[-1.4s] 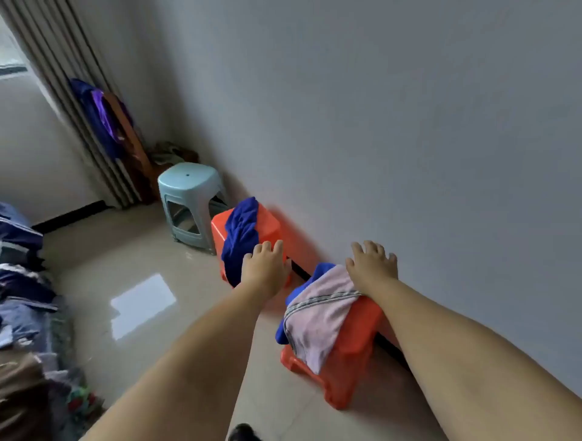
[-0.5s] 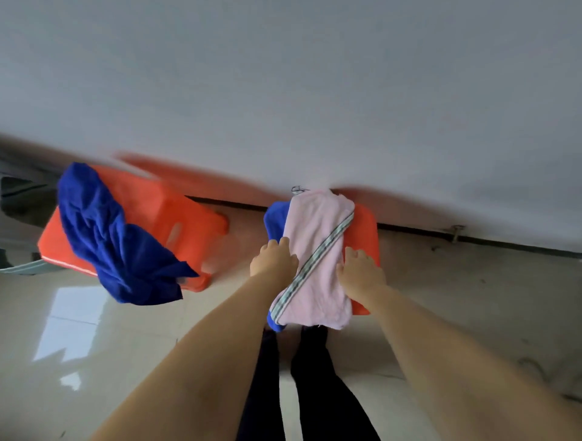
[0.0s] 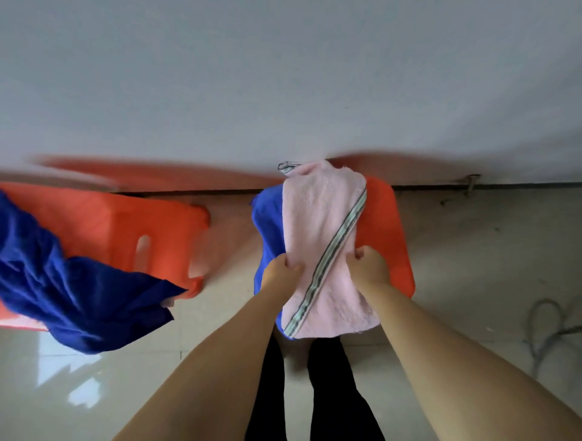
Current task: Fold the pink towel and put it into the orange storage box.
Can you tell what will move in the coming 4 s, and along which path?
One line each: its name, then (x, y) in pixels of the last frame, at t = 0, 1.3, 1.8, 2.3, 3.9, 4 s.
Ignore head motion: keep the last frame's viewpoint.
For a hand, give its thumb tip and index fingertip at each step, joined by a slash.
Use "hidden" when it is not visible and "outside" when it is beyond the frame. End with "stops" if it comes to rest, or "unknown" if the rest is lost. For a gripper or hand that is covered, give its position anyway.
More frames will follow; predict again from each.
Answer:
pink towel with striped border: (325, 250) outside hidden hidden hidden hidden

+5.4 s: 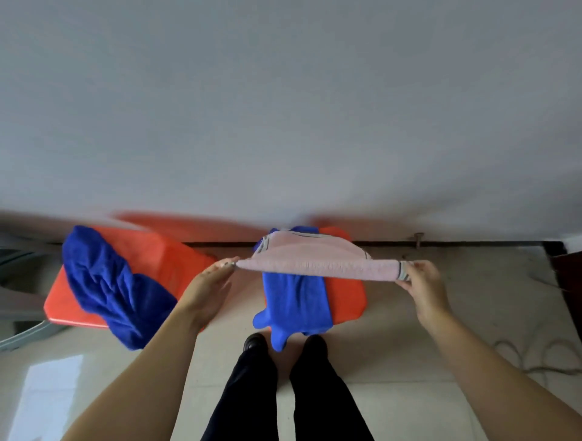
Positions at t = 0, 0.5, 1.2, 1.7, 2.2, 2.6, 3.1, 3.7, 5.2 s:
pink towel with striped border: (316, 258) (312, 282) (313, 274) (319, 277) (294, 269) (291, 267) (289, 272) (370, 252) outside
left hand: (236, 269)/(239, 259) (250, 269)/(253, 265) (268, 261)/(264, 268) (266, 264)/(268, 274) (257, 256)/(270, 266) (251, 256)/(266, 270) (267, 258)/(270, 265) (350, 226)/(359, 234) outside
right hand: (405, 265)/(405, 267) (380, 283)/(381, 284) (359, 278)/(359, 291) (374, 279)/(372, 286) (316, 255)/(313, 247) (263, 259)/(267, 253) (300, 264)/(300, 273) (392, 252)/(375, 250) outside

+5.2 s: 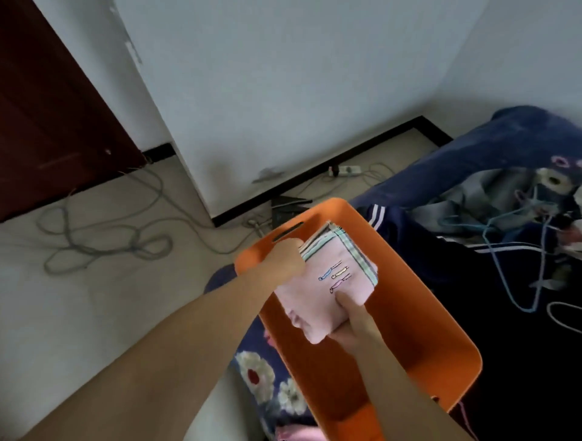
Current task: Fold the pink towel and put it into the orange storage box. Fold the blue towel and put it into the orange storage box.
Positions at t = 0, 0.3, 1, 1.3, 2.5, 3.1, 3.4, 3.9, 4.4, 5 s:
pink towel with striped border: (326, 282) (319, 284) (309, 293) (309, 293) hidden hidden hidden hidden hidden hidden
left hand: (300, 262)/(304, 261) (294, 262)/(299, 259) (257, 219)/(257, 216) (19, 175)/(27, 169) unknown
right hand: (331, 296)/(330, 286) (318, 289)/(316, 288) (311, 247)/(320, 234) (125, 172)/(130, 128) unknown

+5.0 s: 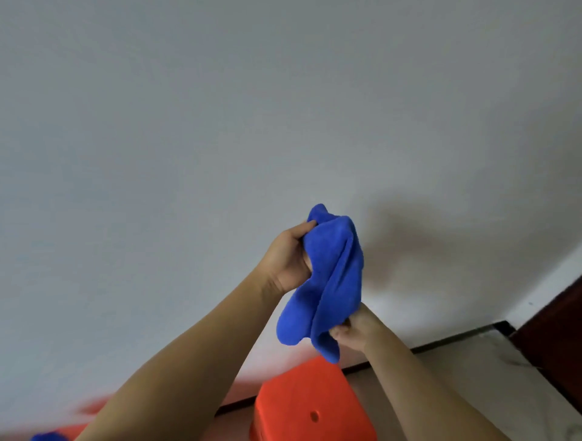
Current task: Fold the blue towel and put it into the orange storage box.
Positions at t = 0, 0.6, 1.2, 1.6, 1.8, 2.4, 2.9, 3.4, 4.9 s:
blue towel: (327, 277) (302, 296) (314, 274) (317, 285) (312, 286) (310, 284) (321, 300) (314, 301) (314, 421)
left hand: (315, 227)/(330, 230) (237, 238)/(247, 234) (240, 219)/(244, 218) (238, 250)/(242, 249) (233, 250)/(236, 249) (221, 241)/(220, 237) (231, 258)/(240, 261) (240, 268)/(242, 268) (252, 382)/(253, 383)
right hand: (320, 293)/(329, 297) (345, 254)/(326, 260) (392, 234)/(397, 231) (392, 215)/(389, 210) (401, 219)/(391, 213) (403, 245)/(400, 235) (418, 251)/(409, 247) (405, 264)/(402, 262) (364, 376)/(364, 375)

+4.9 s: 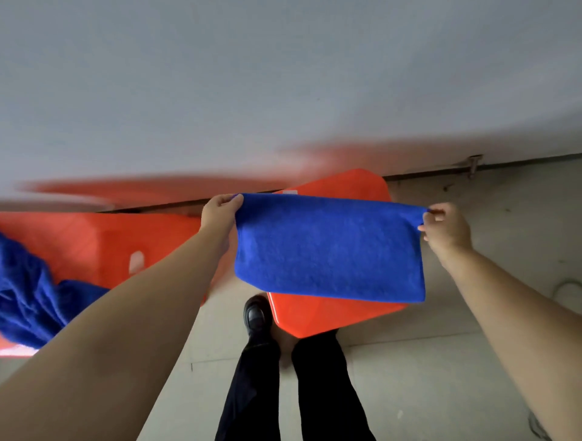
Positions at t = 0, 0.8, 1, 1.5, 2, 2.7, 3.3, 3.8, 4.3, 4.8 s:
blue towel: (330, 247) (338, 242) (353, 241) (301, 235) (300, 239) (555, 428) hidden hidden outside outside
left hand: (241, 197)/(242, 198) (254, 237)/(249, 242) (263, 240)/(260, 242) (236, 225)/(259, 237) (270, 229)/(266, 235) (448, 270)/(445, 250) unknown
right hand: (426, 213)/(426, 210) (418, 243)/(422, 242) (434, 226)/(437, 214) (254, 235)/(265, 211) (330, 235)/(338, 231) (565, 394)/(532, 335) unknown

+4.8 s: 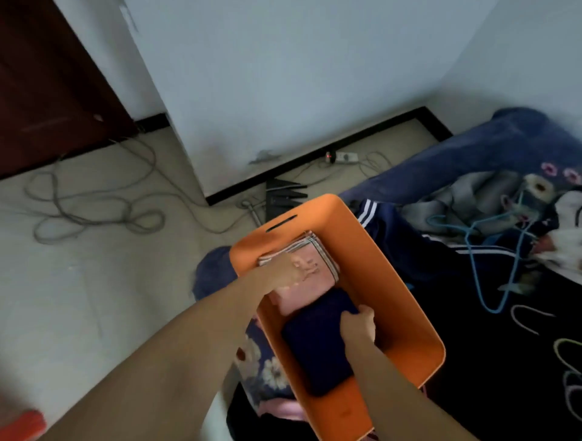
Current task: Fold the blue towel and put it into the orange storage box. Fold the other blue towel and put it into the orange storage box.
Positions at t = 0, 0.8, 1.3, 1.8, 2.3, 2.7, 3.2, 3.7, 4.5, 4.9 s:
right hand: (347, 314)/(357, 306) outside unknown

